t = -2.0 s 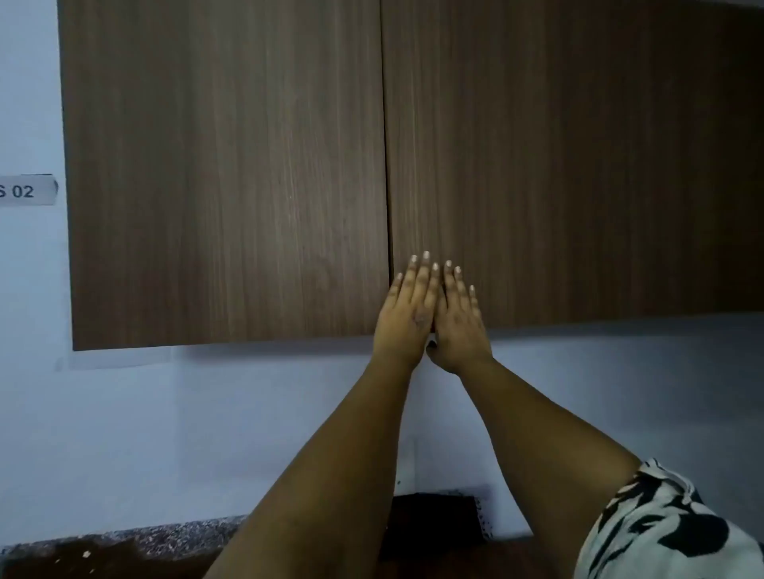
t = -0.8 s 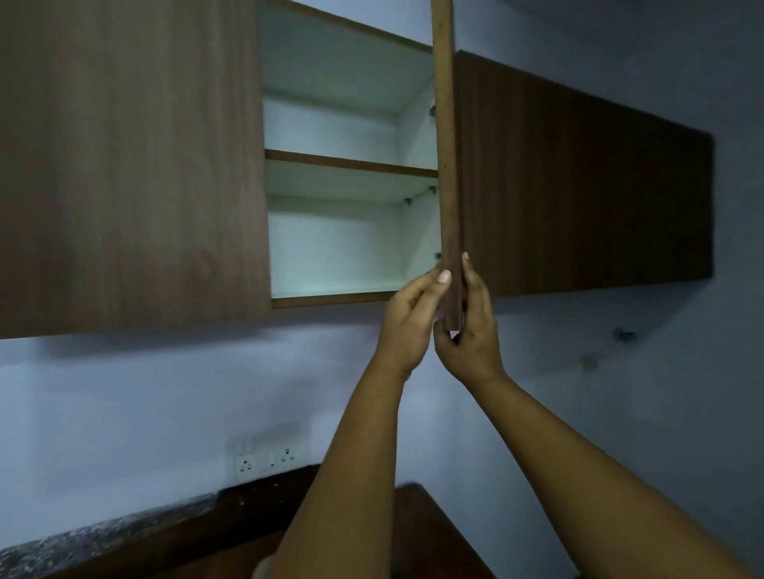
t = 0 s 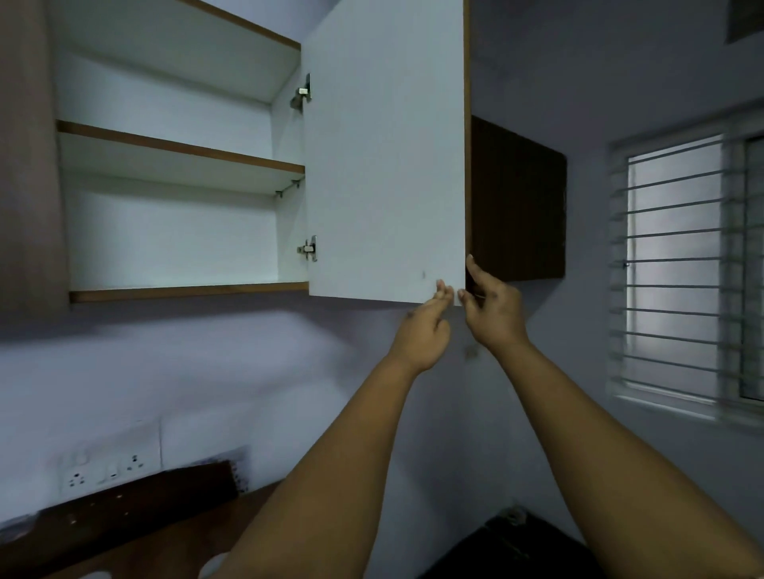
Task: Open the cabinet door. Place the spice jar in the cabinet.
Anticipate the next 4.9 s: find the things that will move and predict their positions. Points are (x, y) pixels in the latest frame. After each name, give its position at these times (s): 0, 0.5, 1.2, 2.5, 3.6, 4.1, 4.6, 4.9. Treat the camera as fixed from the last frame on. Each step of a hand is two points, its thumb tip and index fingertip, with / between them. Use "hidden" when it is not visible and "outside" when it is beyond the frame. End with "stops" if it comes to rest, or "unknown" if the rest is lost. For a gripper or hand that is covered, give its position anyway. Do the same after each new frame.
wooden cabinet door, right-hinged: (386, 149) (364, 176) (364, 176) (364, 176) (364, 176) (364, 176) hidden hidden
wooden cabinet door, left-hinged: (30, 155) (30, 155) (30, 155) outside hidden outside stops
left hand: (438, 321)/(447, 288) (372, 307)/(369, 263) (13, 332)/outside outside unknown
right hand: (463, 293)/(471, 257) (415, 293)/(417, 254) (68, 297)/(76, 250) outside unknown

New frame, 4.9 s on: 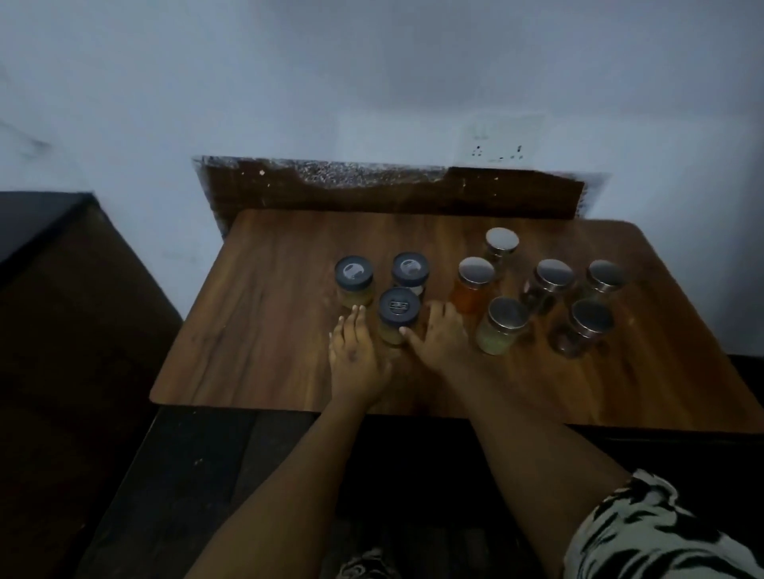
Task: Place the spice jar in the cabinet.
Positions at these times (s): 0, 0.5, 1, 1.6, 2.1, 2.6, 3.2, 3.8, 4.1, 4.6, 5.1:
grey-lidded garam masala jar: (398, 316) (392, 315) (391, 193) (413, 145) (411, 133) (407, 129) outside outside outside outside outside
left hand: (391, 349)/(359, 309) (380, 309)/(357, 274) (397, 199)/(382, 183) (426, 171)/(397, 117) (420, 159)/(391, 106) (416, 160)/(382, 91) (410, 34)/outside outside outside outside outside
right hand: (404, 324)/(429, 306) (379, 322)/(392, 289) (376, 148)/(387, 159) (397, 107)/(405, 119) (418, 79)/(406, 103) (417, 73)/(395, 95) (413, 25)/outside outside outside outside outside

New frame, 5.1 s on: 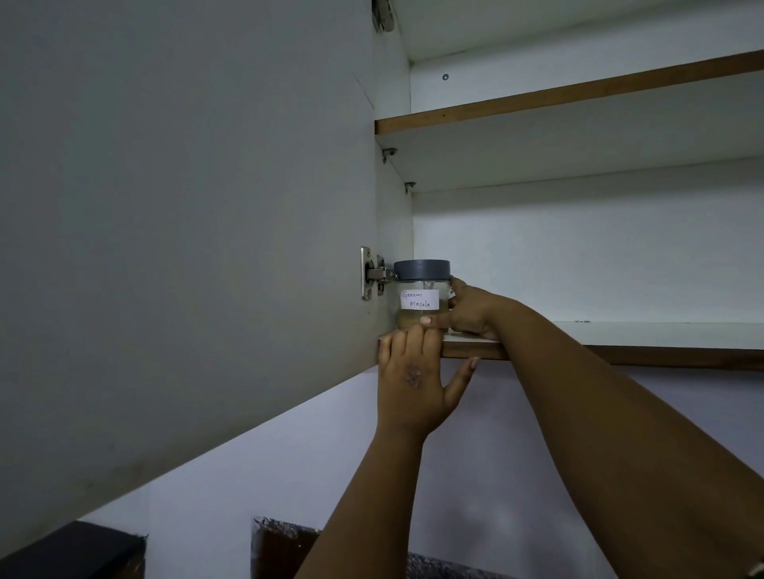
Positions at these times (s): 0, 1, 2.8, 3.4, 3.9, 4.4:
left hand: (468, 352)/(436, 340) (448, 361)/(431, 348) outside outside outside outside
right hand: (421, 321)/(440, 281) (479, 327)/(487, 337) outside outside outside outside

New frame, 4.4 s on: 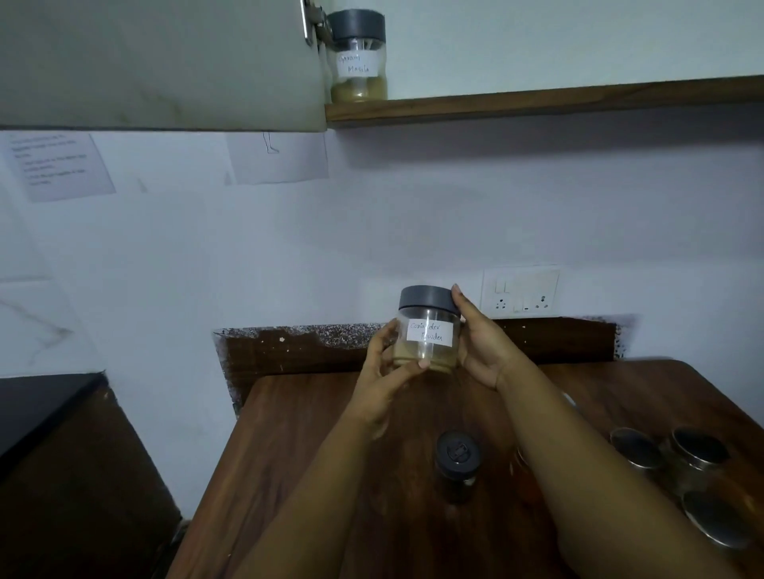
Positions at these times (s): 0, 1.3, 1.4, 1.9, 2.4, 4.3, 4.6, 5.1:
grey-lidded coriander powder jar: (427, 328) (423, 60) (419, 61) stops
grey-lidded black pepper jar: (456, 466) hidden hidden hidden hidden (455, 386) (463, 365) (496, 323)
left hand: (430, 368)/(405, 322) (392, 95)/(391, 110) (392, 95)/(390, 110) (391, 97)/(390, 109) (392, 97)/(388, 108) (449, 392)/(448, 389) (440, 373)/(450, 376) (492, 357)/(469, 320)
right hand: (451, 288)/(423, 305) (434, 1)/(433, 14) (432, 4)/(432, 11) (431, 9)/(435, 8) (455, 50)/(481, 30) (464, 359)/(459, 366) (472, 333)/(465, 342) (514, 286)/(495, 300)

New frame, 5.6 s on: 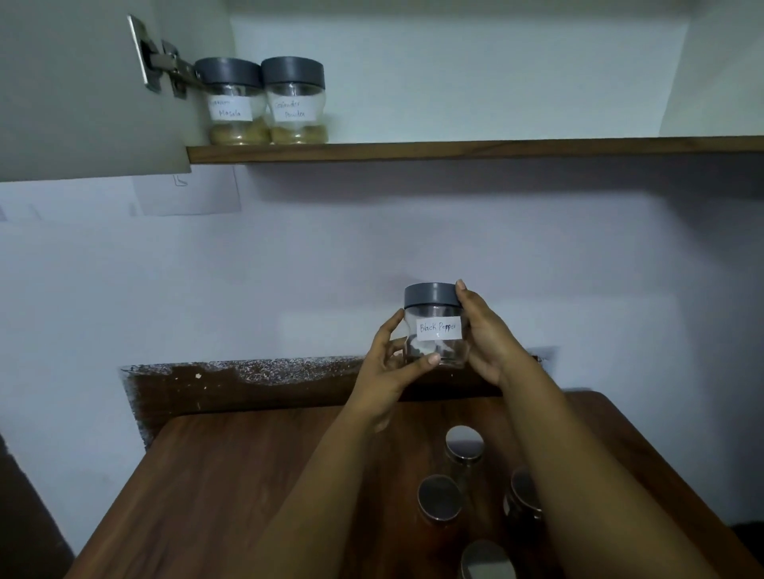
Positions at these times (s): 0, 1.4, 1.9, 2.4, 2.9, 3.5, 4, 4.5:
grey-lidded black pepper jar: (434, 326) (388, 102) (357, 107) stops
left hand: (441, 363)/(409, 312) (353, 144)/(338, 155) (352, 144)/(338, 152) (353, 149)/(339, 153) (354, 152)/(338, 154) (354, 153)/(338, 152) (353, 154)/(337, 148) (383, 261)/(360, 228)
right hand: (456, 282)/(440, 294) (396, 47)/(406, 58) (367, 58)/(378, 62) (363, 65)/(381, 58) (360, 73)/(384, 59) (359, 71)/(387, 63) (375, 102)/(408, 92) (435, 252)/(450, 215)

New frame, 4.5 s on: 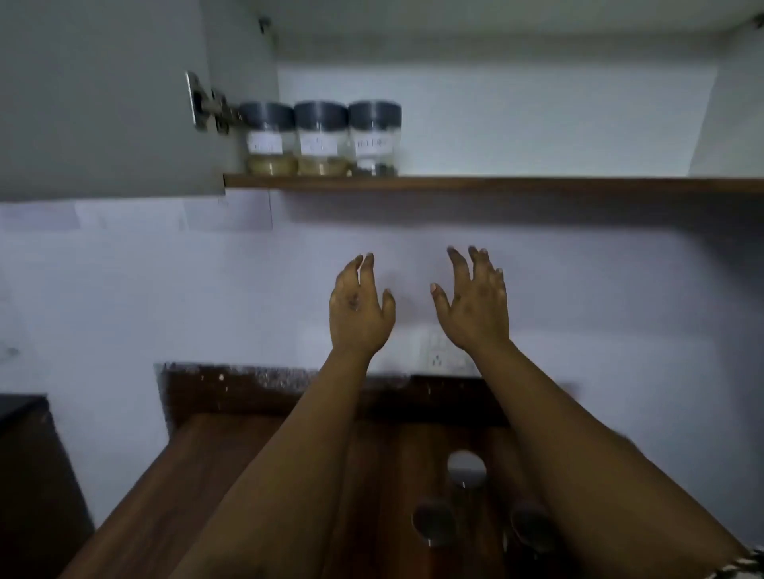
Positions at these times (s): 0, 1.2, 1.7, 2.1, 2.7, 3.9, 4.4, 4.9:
steel-lidded fennel jar: hidden outside (453, 489) (460, 471) (458, 422) (459, 111) (431, 147) (426, 147)
left hand: (386, 287)/(367, 256) outside/(445, 562) (479, 546)/(437, 478) (482, 522)/(445, 444) (454, 475)/(431, 407) (432, 152)/(421, 112) (375, 168)/(371, 184) (376, 171)/(371, 182)
right hand: (436, 282)/(454, 248) (448, 556)/(474, 540) (438, 463)/(451, 448) (453, 429)/(454, 430) (475, 451)/(468, 393) (453, 143)/(490, 72) (424, 170)/(454, 126) (423, 169)/(449, 126)

